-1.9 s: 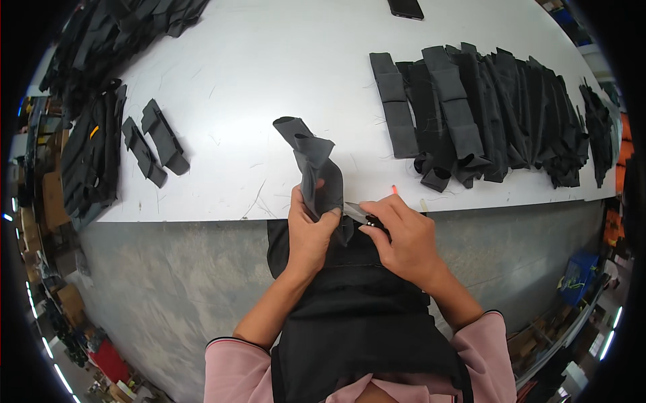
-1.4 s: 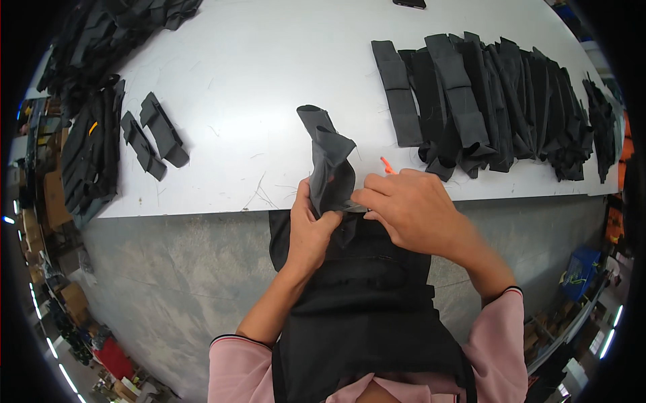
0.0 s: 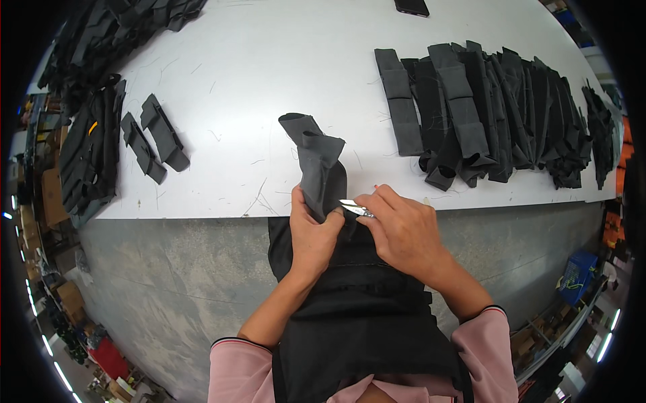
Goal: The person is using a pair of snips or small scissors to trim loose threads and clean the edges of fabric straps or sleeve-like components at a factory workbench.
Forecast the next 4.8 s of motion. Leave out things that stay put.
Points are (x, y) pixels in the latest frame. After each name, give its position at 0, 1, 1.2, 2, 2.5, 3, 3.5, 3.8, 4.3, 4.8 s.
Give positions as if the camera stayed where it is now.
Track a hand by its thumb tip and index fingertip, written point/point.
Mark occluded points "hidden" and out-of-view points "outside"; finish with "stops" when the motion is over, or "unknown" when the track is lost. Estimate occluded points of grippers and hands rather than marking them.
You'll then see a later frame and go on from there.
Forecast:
dark gray fabric strap: (322, 171) (317, 172) (304, 172) (311, 169) (310, 170) (308, 165) (309, 169) (314, 169) (319, 174) (319, 177)
thread snips with orange cord: (362, 211) (368, 196) (353, 187) (346, 235) (348, 235) (357, 215) (347, 212) (370, 217) (370, 208) (362, 208)
left hand: (339, 207)/(321, 182) (338, 195)/(324, 169) (321, 181)/(323, 161) (284, 168)/(325, 156) (287, 168)/(324, 157) (293, 173)/(321, 157) (300, 180)/(323, 161) (298, 178)/(317, 166) (300, 182)/(322, 173) (300, 185)/(318, 177)
right hand: (365, 220)/(362, 202) (361, 205)/(362, 191) (345, 199)/(350, 180) (346, 235)/(343, 223) (348, 237)/(347, 226) (354, 220)/(356, 203) (346, 213)/(346, 202) (361, 221)/(366, 206) (369, 211)/(373, 199) (358, 214)/(363, 201)

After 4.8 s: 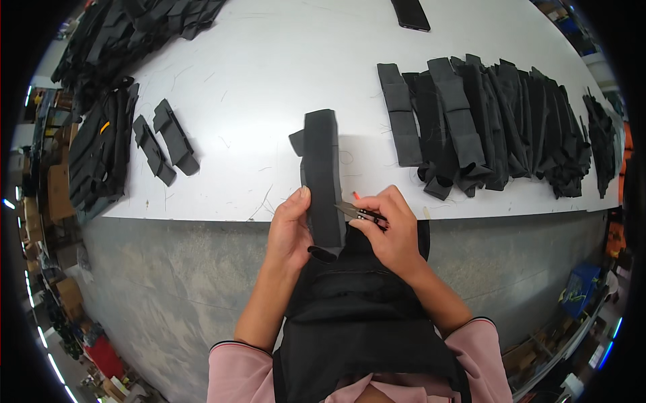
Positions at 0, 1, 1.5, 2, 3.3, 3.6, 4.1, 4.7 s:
dark gray fabric strap: (323, 184) (321, 187) (323, 188) (334, 200) (337, 205) (339, 205) (347, 226) (326, 206)
thread snips with orange cord: (362, 215) (328, 231) (340, 232) (362, 239) (387, 201) (382, 206) (385, 169) (355, 178)
left hand: (305, 191)/(322, 185) (361, 218)/(365, 206) (335, 200)/(353, 202) (315, 187)/(351, 186) (337, 205)/(345, 203) (347, 209)/(345, 190) (359, 233)/(362, 202) (337, 214)/(337, 191)
right hand: (359, 220)/(364, 208) (324, 232)/(325, 219) (336, 236)/(339, 220) (335, 238)/(342, 224) (380, 207)/(380, 194) (377, 207)/(375, 192) (364, 185)/(363, 176) (349, 189)/(360, 185)

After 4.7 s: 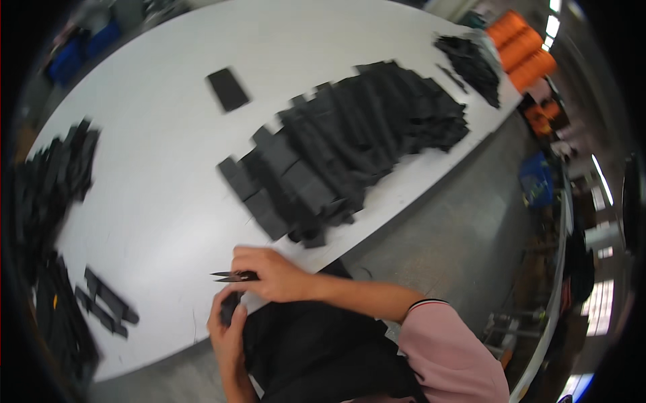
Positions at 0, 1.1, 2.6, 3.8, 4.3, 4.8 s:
dark gray fabric strap: (230, 305) (235, 288) (244, 292) (242, 282) (247, 288) (250, 289)
thread snips with orange cord: (236, 276) (265, 267) (268, 277) (251, 282) (266, 296) (255, 270)
left hand: (243, 306)/(235, 289) (249, 292)/(230, 277) (243, 285)/(249, 279) (247, 293)/(237, 286) (247, 292)/(252, 284) (255, 297)/(252, 291)
right hand: (236, 286)/(243, 279) (264, 273)/(259, 259) (269, 279)/(261, 269) (259, 286)/(248, 277) (255, 291)/(251, 286) (249, 276)/(242, 267)

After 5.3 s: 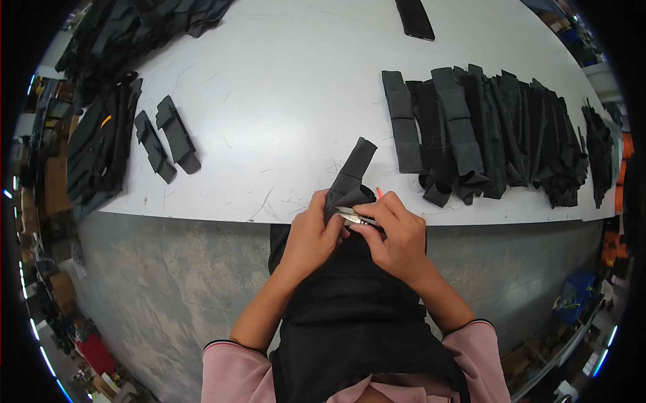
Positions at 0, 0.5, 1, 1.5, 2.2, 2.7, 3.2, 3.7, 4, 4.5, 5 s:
thread snips with orange cord: (358, 218) (365, 221) (366, 224) (375, 195) (375, 197) (366, 204) (369, 205) (370, 208) (384, 206) (369, 198) (381, 203)
left hand: (338, 213)/(336, 197) (335, 198)/(341, 191) (331, 195)/(340, 193) (334, 202)/(345, 197) (337, 210)/(342, 192) (346, 214)/(336, 187) (337, 214)/(329, 185) (338, 217)/(334, 187) (323, 213)/(337, 182) (321, 212)/(336, 190) (316, 214)/(329, 182)
right hand: (357, 224)/(363, 210) (364, 227)/(369, 212) (360, 226)/(366, 212) (376, 199)/(381, 184) (372, 200)/(374, 189) (369, 206)/(362, 185) (366, 212)/(369, 193) (369, 211)/(371, 197) (382, 209)/(384, 196) (367, 204)/(372, 192) (380, 208)/(384, 197)

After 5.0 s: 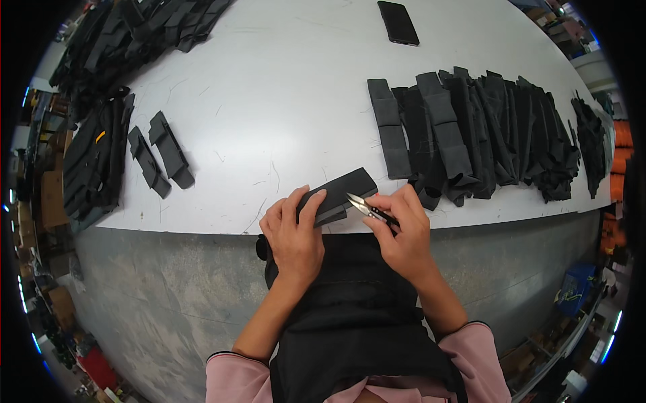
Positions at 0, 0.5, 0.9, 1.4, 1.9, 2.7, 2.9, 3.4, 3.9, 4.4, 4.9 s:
dark gray fabric strap: (324, 200) (323, 209) (309, 196) (307, 201) (307, 187) (299, 183) (305, 185) (316, 197) (309, 193) stops
thread snips with orange cord: (371, 211) (373, 221) (366, 240) (343, 286) (360, 249) (334, 254) (332, 256) (338, 266) (342, 276) (360, 256) (354, 258)
left hand: (309, 224)/(320, 192) (324, 204)/(332, 202) (301, 185)/(314, 181) (298, 180)/(310, 172) (300, 178)/(313, 171) (287, 172)/(299, 168) (296, 174)/(309, 172) (305, 181)/(326, 180) (297, 179)/(315, 177) (291, 179)/(310, 174) (292, 177)/(311, 173)
right hand: (370, 216)/(375, 205) (367, 229)/(370, 213) (361, 245)/(363, 233) (348, 276)/(334, 266) (339, 254)/(339, 242) (335, 261)/(335, 244) (336, 264)/(333, 247) (349, 272)/(343, 260) (353, 277)/(341, 266) (362, 263)/(360, 247) (357, 267)/(354, 252)

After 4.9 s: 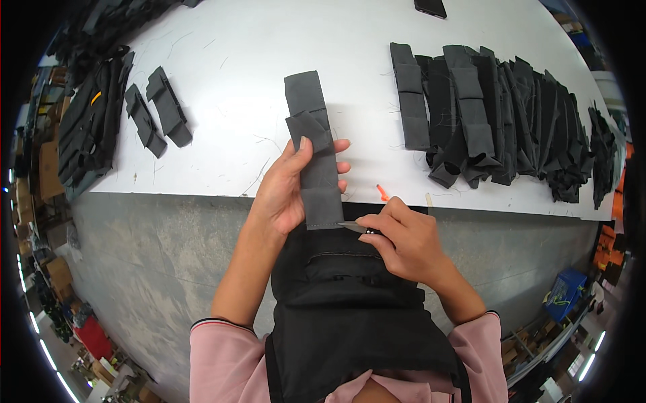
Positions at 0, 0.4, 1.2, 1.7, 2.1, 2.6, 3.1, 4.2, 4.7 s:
dark gray fabric strap: (316, 151) (320, 152) (326, 163) (330, 163) (331, 163) (336, 164) (336, 163) (355, 181) (356, 199)
thread snips with orange cord: (364, 230) (382, 224) (369, 244) (365, 217) (366, 222) (368, 224) (364, 219) (374, 184) (403, 150)
left hand: (302, 135)/(323, 133) (313, 136)/(328, 137) (322, 131)/(331, 142) (326, 137)/(337, 144) (327, 138)/(336, 145) (332, 140)/(341, 147) (330, 140)/(341, 147) (350, 207)/(345, 158) (358, 224)/(342, 198)
right hand: (366, 240)/(365, 223) (372, 234)/(373, 216) (358, 252)/(360, 224) (372, 227)/(363, 204) (376, 233)/(371, 212) (373, 233)/(367, 212) (369, 234)/(369, 215) (366, 187)/(369, 166) (382, 146)/(380, 153)

